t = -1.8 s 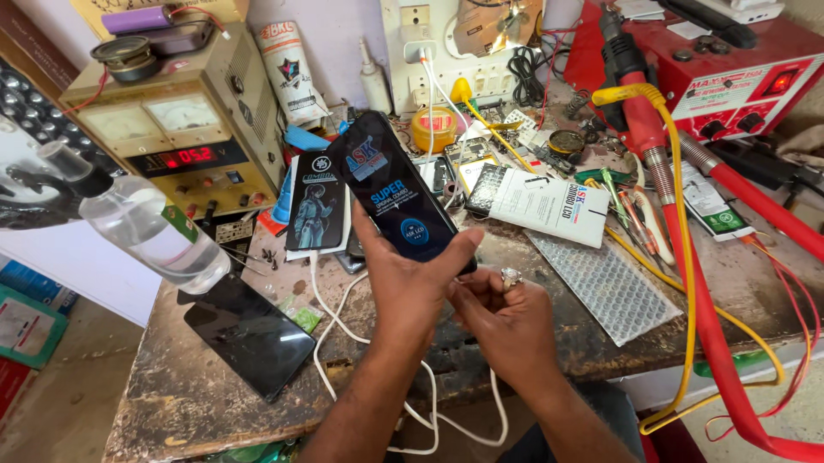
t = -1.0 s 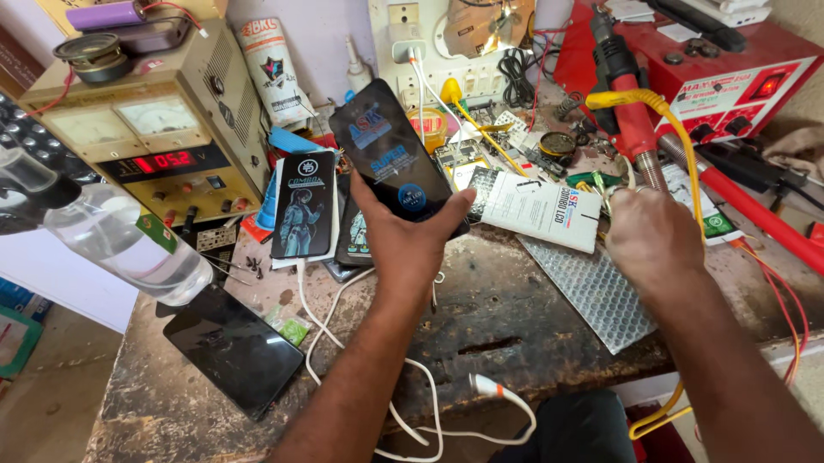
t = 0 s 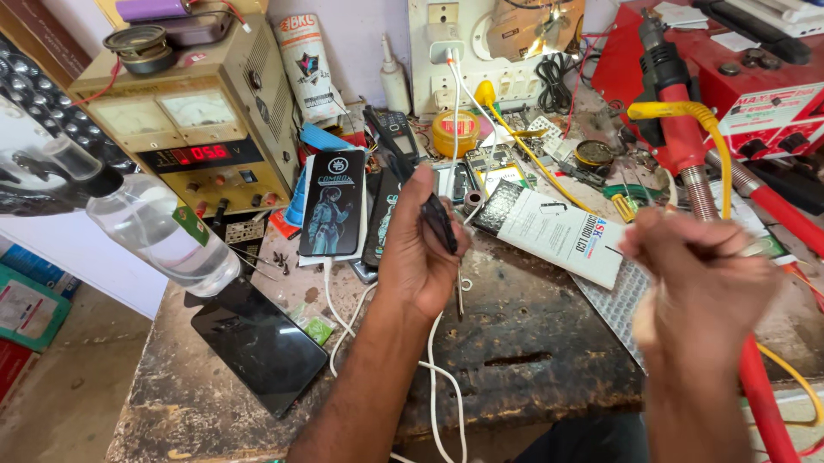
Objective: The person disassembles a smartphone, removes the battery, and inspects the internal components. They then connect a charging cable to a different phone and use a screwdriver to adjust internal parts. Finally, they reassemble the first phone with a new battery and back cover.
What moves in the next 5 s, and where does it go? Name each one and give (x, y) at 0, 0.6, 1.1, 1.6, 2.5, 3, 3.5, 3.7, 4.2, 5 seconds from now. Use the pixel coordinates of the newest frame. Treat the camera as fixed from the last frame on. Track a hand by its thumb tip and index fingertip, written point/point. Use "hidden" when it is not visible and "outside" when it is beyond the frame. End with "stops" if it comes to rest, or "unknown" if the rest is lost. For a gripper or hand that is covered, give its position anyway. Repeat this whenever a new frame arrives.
black smartphone with ASK SUPER screen film: (412, 183) (372, 189) (376, 186) (386, 187) (387, 188) (381, 187) (393, 194) stops
long metal tweezers: (721, 244) (566, 218) (536, 214) (546, 204) (535, 230) (518, 258) (511, 275) (513, 275) (499, 272) (518, 278)
left hand: (420, 171)/(426, 183) (343, 181)/(390, 174) (334, 174)/(395, 183) (347, 168)/(407, 184) (349, 166)/(405, 181) (346, 169)/(402, 184) (368, 166)/(408, 182) (370, 167)/(413, 183) (354, 167)/(407, 193) (346, 164)/(405, 184)
right hand: (655, 218)/(666, 230) (487, 209)/(504, 181) (474, 206)/(496, 183) (470, 216)/(511, 187) (465, 227)/(511, 209) (450, 243)/(488, 228) (450, 241)/(485, 247) (452, 244)/(486, 251) (437, 243)/(458, 238) (448, 251)/(475, 247)

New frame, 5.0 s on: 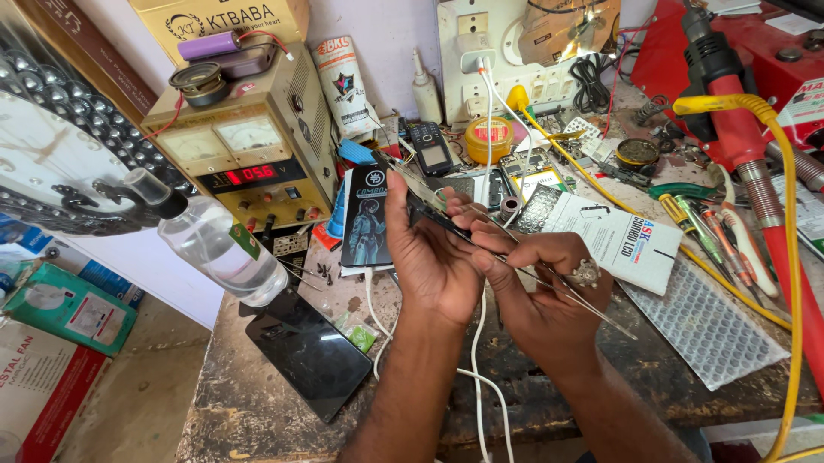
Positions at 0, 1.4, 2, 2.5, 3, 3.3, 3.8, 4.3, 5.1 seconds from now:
black smartphone with ASK SUPER screen film: (425, 203) (424, 204) (424, 203) (417, 202) (418, 205) (427, 200) (422, 201) (416, 195) (563, 293)
long metal tweezers: (560, 286) (555, 295) (557, 293) (567, 291) (553, 291) (572, 293) (564, 300) (559, 305) hidden
left hand: (385, 178)/(442, 195) (394, 185)/(439, 191) (396, 188)/(443, 194) (380, 186)/(434, 192) (394, 186)/(433, 194) (402, 185)/(444, 192) (402, 186)/(434, 193) (398, 193)/(436, 187) (411, 196)/(478, 196)
right hand: (487, 260)/(515, 255) (480, 257)/(507, 268) (480, 260)/(511, 264) (487, 261)/(517, 265) (476, 261)/(506, 262) (493, 260)/(524, 263) (482, 260)/(514, 263) (480, 264)/(512, 271) (626, 296)/(623, 286)

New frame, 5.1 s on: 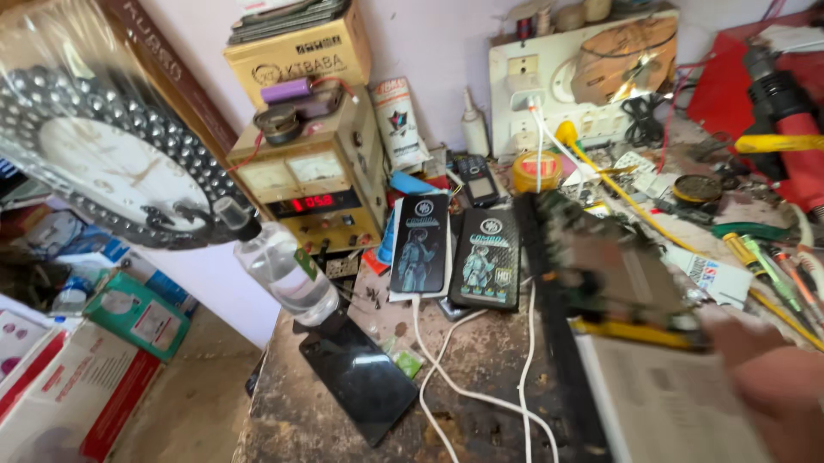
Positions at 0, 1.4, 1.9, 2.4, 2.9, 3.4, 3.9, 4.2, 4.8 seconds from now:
black smartphone with ASK SUPER screen film: (624, 334) (461, 222) (467, 196) (473, 202) (478, 197) (463, 207) (462, 217) (459, 206) (483, 202)
white charging cable with orange-banded plug: (525, 414) (525, 414) (525, 414) (675, 461) (656, 442) (558, 309) (516, 287) (524, 282) (594, 416)
left hand: (473, 233)/(536, 234) (446, 210)/(470, 219) (549, 236)/(459, 194) (549, 236)/(464, 197) (558, 242)/(442, 189) (503, 224)/(466, 209) (475, 218)/(480, 230) (502, 229)/(467, 204) (561, 249)/(487, 200)
right hand: (685, 339)/(681, 327) (577, 462)/(582, 462) (613, 440)/(608, 428) (669, 375)/(643, 329) (616, 297)/(590, 290) (566, 313)/(547, 299) (524, 300)/(517, 283) (527, 298)/(524, 284) (554, 296)/(547, 297)

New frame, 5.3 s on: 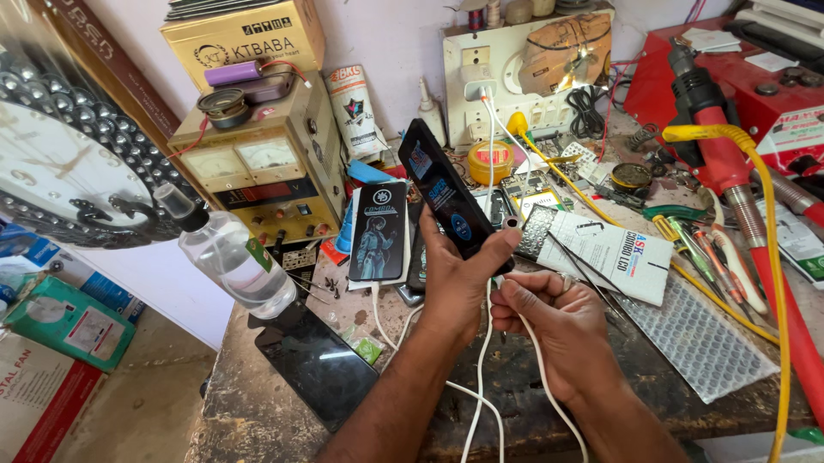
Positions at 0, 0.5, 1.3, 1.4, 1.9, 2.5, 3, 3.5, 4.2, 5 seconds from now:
black smartphone with ASK SUPER screen film: (448, 193) (453, 195) (439, 208) (437, 206) (452, 212) (481, 197) (474, 198) (465, 185) (312, 301) (318, 290)
white charging cable with orange-banded plug: (547, 390) (547, 392) (533, 404) (537, 405) (567, 429) (540, 397) (542, 403) (537, 407) outside (392, 456)
left hand: (514, 236)/(453, 191) (516, 243)/(459, 193) (478, 277)/(468, 176) (479, 280)/(462, 176) (506, 283)/(462, 171) (545, 257)/(457, 188) (523, 254)/(473, 188) (529, 246)/(440, 186) (354, 354)/(276, 310) (351, 333)/(283, 302)
right hand: (514, 286)/(505, 284) (514, 288)/(507, 286) (488, 329)/(491, 317) (489, 329)/(497, 309) (495, 313)/(509, 286) (517, 300)/(516, 298) (532, 291)/(519, 280) (549, 264)/(529, 255) (528, 304)/(519, 285) (525, 310)/(527, 291)

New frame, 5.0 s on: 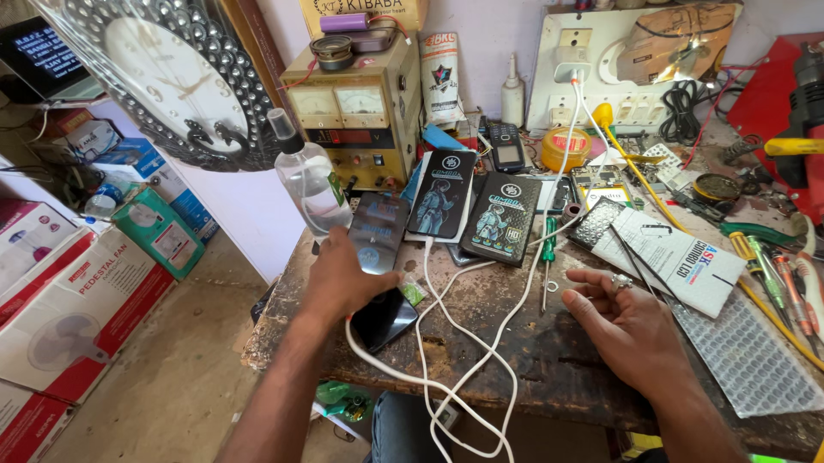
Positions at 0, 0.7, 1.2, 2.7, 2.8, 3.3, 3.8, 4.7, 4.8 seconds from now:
black smartphone with ASK SUPER screen film: (375, 238) (364, 267) (356, 259) (348, 272) stops
white charging cable with orange-banded plug: (418, 382) (394, 410) (328, 358) stops
white and black ASK LCD package: (661, 253) (661, 253) (661, 253) (689, 193) (691, 191) (611, 216) (488, 161) (467, 172) (466, 170)
black Combra HD screen protector pack: (502, 217) (502, 217) (502, 217) (511, 207) (506, 196) (588, 205) (469, 157) (435, 163) (435, 164)
left hand: (398, 281)/(343, 240) (381, 306)/(336, 260) (371, 290)/(315, 244) (491, 252)/(499, 228) (483, 240)/(498, 206) (527, 240)/(555, 192) (443, 201)/(458, 170) (414, 208)/(428, 191) (408, 228)/(424, 190)
right hand: (568, 296)/(574, 280) (565, 297)/(574, 280) (634, 318)/(653, 290) (727, 189)/(727, 198) (735, 189)/(731, 192) (639, 222)/(622, 211) (550, 205)/(553, 168) (714, 375)/(728, 342) (723, 371)/(745, 337)

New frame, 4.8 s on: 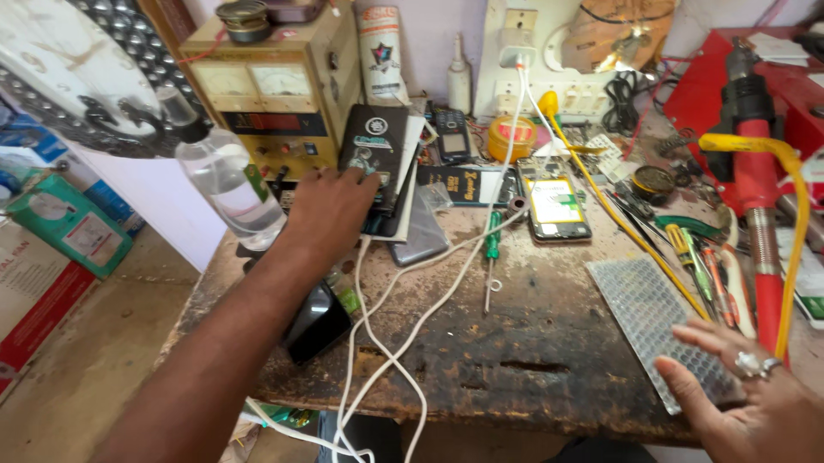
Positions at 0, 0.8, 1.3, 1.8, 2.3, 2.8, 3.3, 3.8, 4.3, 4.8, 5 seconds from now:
bubble wrap sleeve: (654, 324) (605, 268) (554, 243) (526, 263) (505, 268) (468, 273) (513, 285) (606, 340) (620, 338) stops
red-backed replacement phone screen: hidden hidden (574, 247) (548, 268) (587, 239) (644, 225) (566, 247) (630, 315) stops
green-handled screwdriver: (491, 258) (491, 258) (491, 258) (491, 258) (491, 258) (491, 258) (491, 258) (491, 258) (487, 251) (485, 242) (484, 232)
left hand: (348, 223)/(366, 181) (620, 324)/(575, 238) (552, 281)/(530, 190) (513, 308)/(519, 192) (493, 318)/(467, 199) (485, 295)/(443, 206) (561, 214)/(557, 196) (583, 289)/(564, 260) (542, 330)/(522, 270) (582, 314)/(539, 239) (568, 269)/(537, 215)
right hand: (656, 362)/(676, 328) (617, 344)/(653, 298) (670, 298)/(659, 266) (595, 277)/(582, 269) (674, 219)/(659, 222) (730, 201)/(707, 208) (632, 197)/(619, 204) (623, 274)/(628, 245) (533, 243)/(575, 208) (552, 218)/(574, 200) (549, 232)/(577, 200)

